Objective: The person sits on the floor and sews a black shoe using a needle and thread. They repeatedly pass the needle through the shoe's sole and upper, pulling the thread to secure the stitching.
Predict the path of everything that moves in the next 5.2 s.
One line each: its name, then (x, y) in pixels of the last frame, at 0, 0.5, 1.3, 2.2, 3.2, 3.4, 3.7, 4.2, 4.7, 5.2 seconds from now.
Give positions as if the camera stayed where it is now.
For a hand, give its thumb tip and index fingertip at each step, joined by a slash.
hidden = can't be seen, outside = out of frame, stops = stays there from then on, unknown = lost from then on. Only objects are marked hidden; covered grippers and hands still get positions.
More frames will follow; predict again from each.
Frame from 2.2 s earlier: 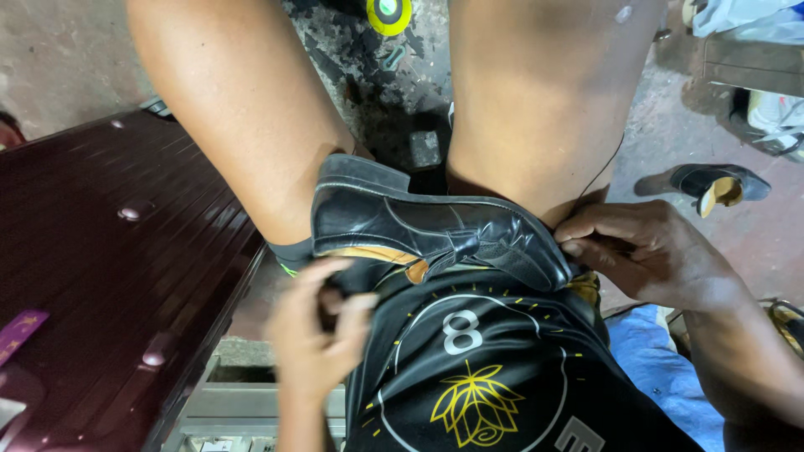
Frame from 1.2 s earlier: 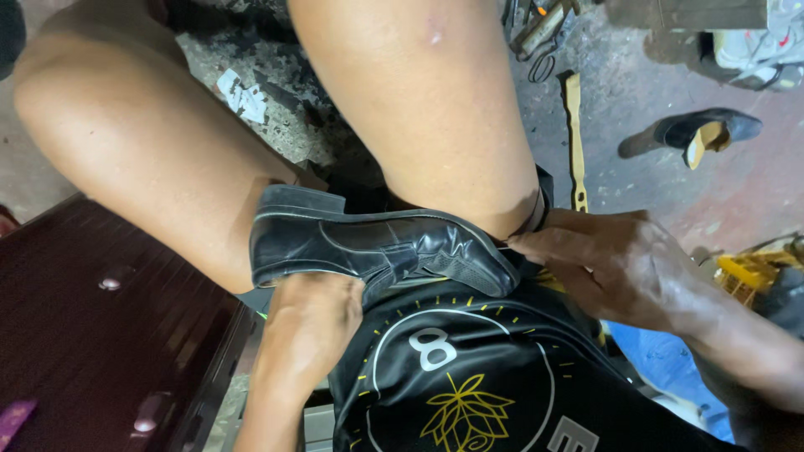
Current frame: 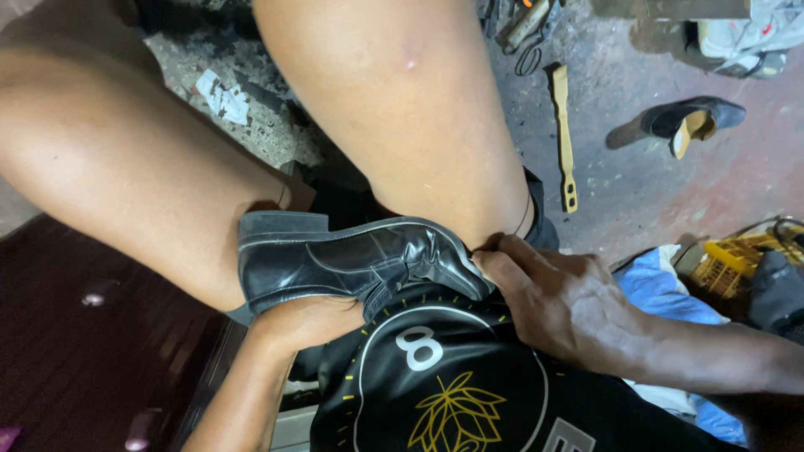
sewing awl needle: hidden hidden hidden hidden (569, 259) (595, 250) (551, 266) (536, 270) (522, 274) (510, 278)
black sewing thread: hidden (520, 210) hidden hidden (526, 280) (506, 316) (507, 320) (494, 310) (504, 309) hidden
left hand: (385, 292)/(390, 272) (377, 299)/(384, 285) (358, 293)/(353, 276) (408, 328)/(387, 307) (476, 274)/(523, 219) (509, 323)/(553, 225) (514, 332)/(530, 190) (512, 325)/(531, 187) (513, 317)/(532, 179) (326, 302)/(330, 292)
right hand: (517, 278)/(488, 253) (527, 277)/(505, 255) (496, 269)/(530, 250) (531, 258)/(582, 242) (551, 284)/(553, 286) (564, 269)/(561, 272) (509, 250)/(505, 241) (724, 98)/(707, 87) (519, 286)/(501, 253) (484, 320)/(475, 252)

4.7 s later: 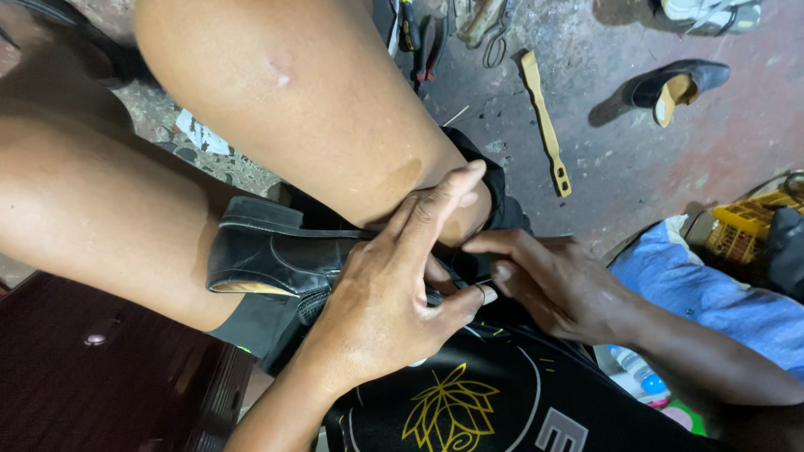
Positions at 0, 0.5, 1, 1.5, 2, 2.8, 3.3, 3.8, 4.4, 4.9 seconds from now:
black leather loafer: (324, 264) (341, 261) (343, 261) (373, 234) (340, 248) (350, 249) (344, 251) (346, 259) (341, 265) (343, 258)
sewing awl needle: (496, 256) (485, 262) (494, 255) (523, 225) (497, 253) (492, 244) (491, 247) (495, 274) (542, 225) (479, 168)
black sewing thread: (482, 294) hidden hidden hidden hidden (207, 295) (201, 300) (206, 306) (207, 298) (196, 296)
left hand: (480, 298)/(471, 156) (309, 309)/(314, 299) (279, 307)/(276, 312) (353, 305)/(351, 294) (298, 308)/(297, 294) (137, 319)/(126, 333) (322, 290)/(315, 281) (307, 294)/(313, 307) (302, 303)/(322, 292) (310, 289)/(336, 271)
right hand: (496, 269)/(475, 239) (464, 308)/(449, 241) (464, 304)/(449, 244) (502, 263)/(495, 210) (460, 292)/(448, 238) (465, 286)/(454, 236) (465, 290)/(452, 238) (511, 326)/(482, 230) (507, 244)/(516, 248) (462, 201)/(477, 231)

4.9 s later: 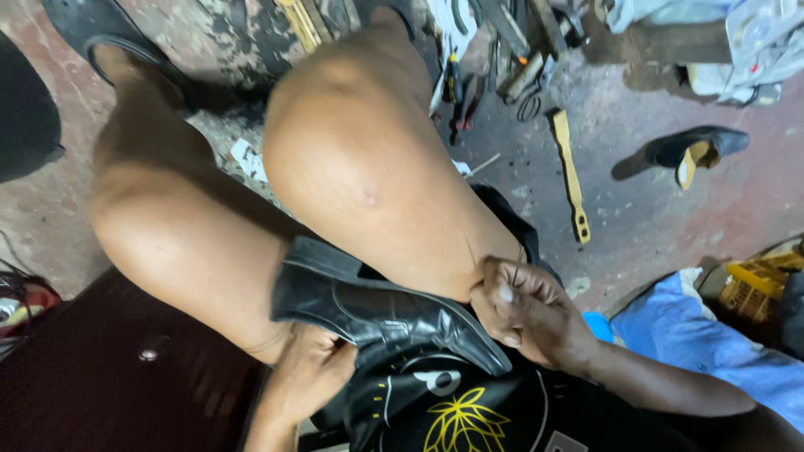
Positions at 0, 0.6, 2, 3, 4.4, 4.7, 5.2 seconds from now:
black leather loafer: (383, 311) (382, 317) (392, 311) (369, 337) (366, 329) (367, 330) (374, 331)
sewing awl needle: (521, 257) (515, 244) (527, 265) (409, 408) (395, 427) (395, 424) (388, 407)
black sewing thread: (261, 347) (253, 349) (268, 356) (258, 365) (256, 369) (257, 372) (266, 361)
left hand: (351, 339)/(376, 324) (348, 346)/(340, 357) (396, 381)/(410, 306) (343, 409)/(357, 326) (360, 398)/(360, 317) (356, 397)/(355, 307) (340, 376)/(365, 290)
right hand: (505, 288)/(515, 312) (497, 277)/(508, 300) (500, 297)/(505, 308) (457, 398)/(421, 393) (447, 413)/(414, 420) (438, 417)/(418, 411) (433, 395)/(401, 397)

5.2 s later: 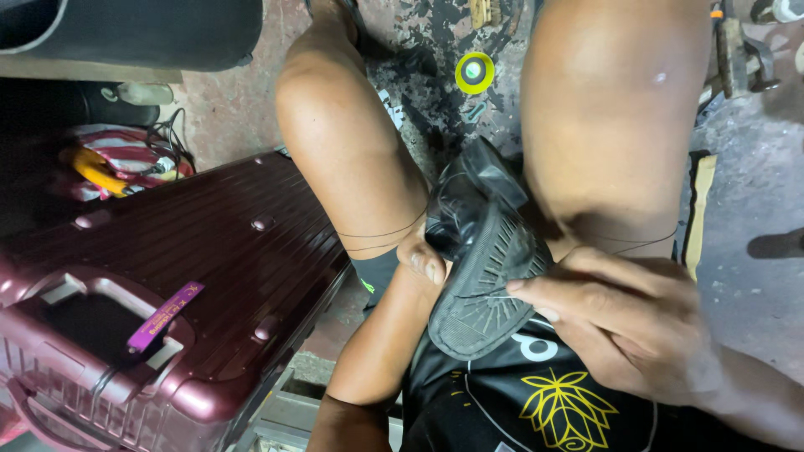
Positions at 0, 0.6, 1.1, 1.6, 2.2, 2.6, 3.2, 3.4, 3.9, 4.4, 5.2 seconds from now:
black leather loafer: (484, 251) (475, 254) (475, 247) (479, 241) (495, 236) (488, 237) (480, 257) (480, 258) (478, 252) (487, 265) (512, 252)
sewing awl needle: (499, 294) (467, 308) (469, 297) (486, 304) (526, 295) (545, 294) (576, 297) (580, 295) hidden hidden (638, 289)
left hand: (437, 279)/(489, 211) (433, 286)/(491, 225) (433, 284)/(489, 201) (442, 284)/(486, 209) (471, 299)/(499, 233) (516, 316)/(525, 270) (529, 319)/(536, 288) (542, 316)/(540, 284) (565, 309)/(550, 281) (519, 347)/(536, 316) (415, 275)/(401, 254)
right hand: (544, 304)/(523, 281) (516, 321)/(488, 304) (535, 318)/(490, 291) (553, 320)/(508, 295) (593, 330)/(550, 290) (595, 310)/(563, 286) (628, 320)/(594, 288) (633, 316)/(594, 284) (615, 303)/(599, 284) (645, 317)/(625, 297) (654, 300)/(637, 286)

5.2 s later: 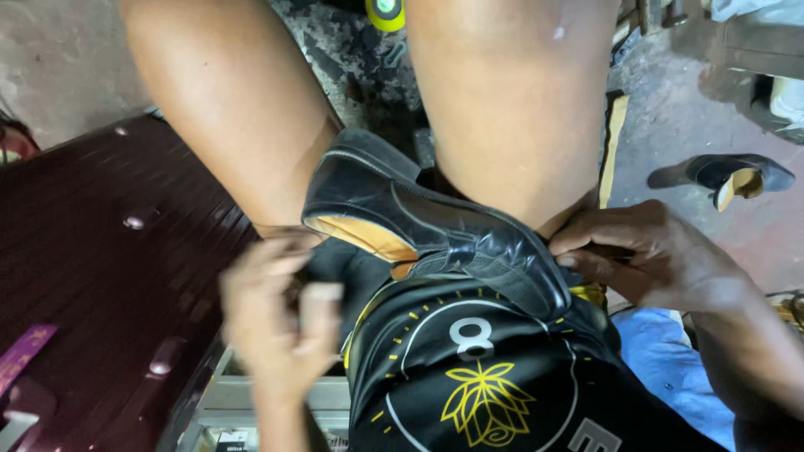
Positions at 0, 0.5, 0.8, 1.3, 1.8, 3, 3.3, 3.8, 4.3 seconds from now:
black leather loafer: (433, 226) (422, 232) (421, 233) (425, 228) (429, 233) (423, 234) (427, 236) (409, 239) (402, 240)
sewing awl needle: (558, 255) (552, 263) (553, 265) (544, 266) hidden hidden hidden hidden hidden
left hand: (322, 277)/(301, 257) (281, 306)/(295, 315) (314, 254)/(329, 262) (395, 246)/(383, 255) (419, 245)/(435, 234) (418, 265)/(429, 246) (414, 265)/(425, 249) (399, 270)/(408, 256) (366, 270)/(380, 260)
right hand: (572, 265)/(556, 253) (581, 274)/(550, 254) (578, 275)/(550, 255) (586, 278)/(552, 256) (600, 291)/(561, 267) (566, 315)/(551, 276) (580, 298)/(566, 265) (557, 289)/(602, 285) (575, 271)/(632, 274)

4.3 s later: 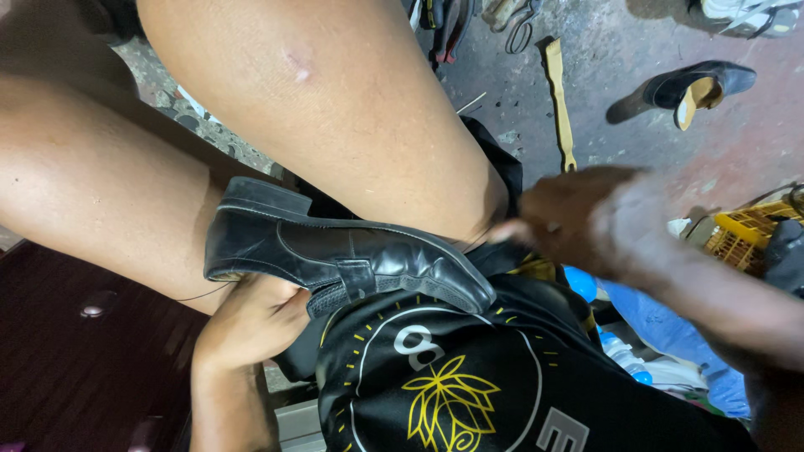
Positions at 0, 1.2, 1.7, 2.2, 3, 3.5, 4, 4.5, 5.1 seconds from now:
black leather loafer: (342, 255) (330, 251) (325, 261) (326, 263) (316, 259) (341, 259) (332, 259) (331, 261) (335, 270)
sewing awl needle: hidden (517, 276) hidden hidden (520, 263) (495, 275) (486, 282) (486, 279) (488, 287)
black sewing thread: (203, 295) (219, 293) (216, 296) (210, 286) (221, 302) (209, 287) (200, 288) (105, 293) (199, 288)
left hand: (310, 295)/(326, 280) (460, 276)/(474, 238) (497, 325)/(507, 210) (489, 332)/(493, 189) (441, 302)/(458, 250) (292, 324)/(282, 314) (291, 316)/(267, 323) (143, 319)/(149, 327) (312, 289)/(326, 271)
right hand: (514, 242)/(566, 231) (493, 304)/(494, 297) (498, 298)/(496, 282) (765, 26)/(786, 11) (523, 281)/(480, 245) (467, 327)/(452, 260) (454, 339)/(442, 273) (462, 337)/(444, 271) (465, 347)/(438, 264)

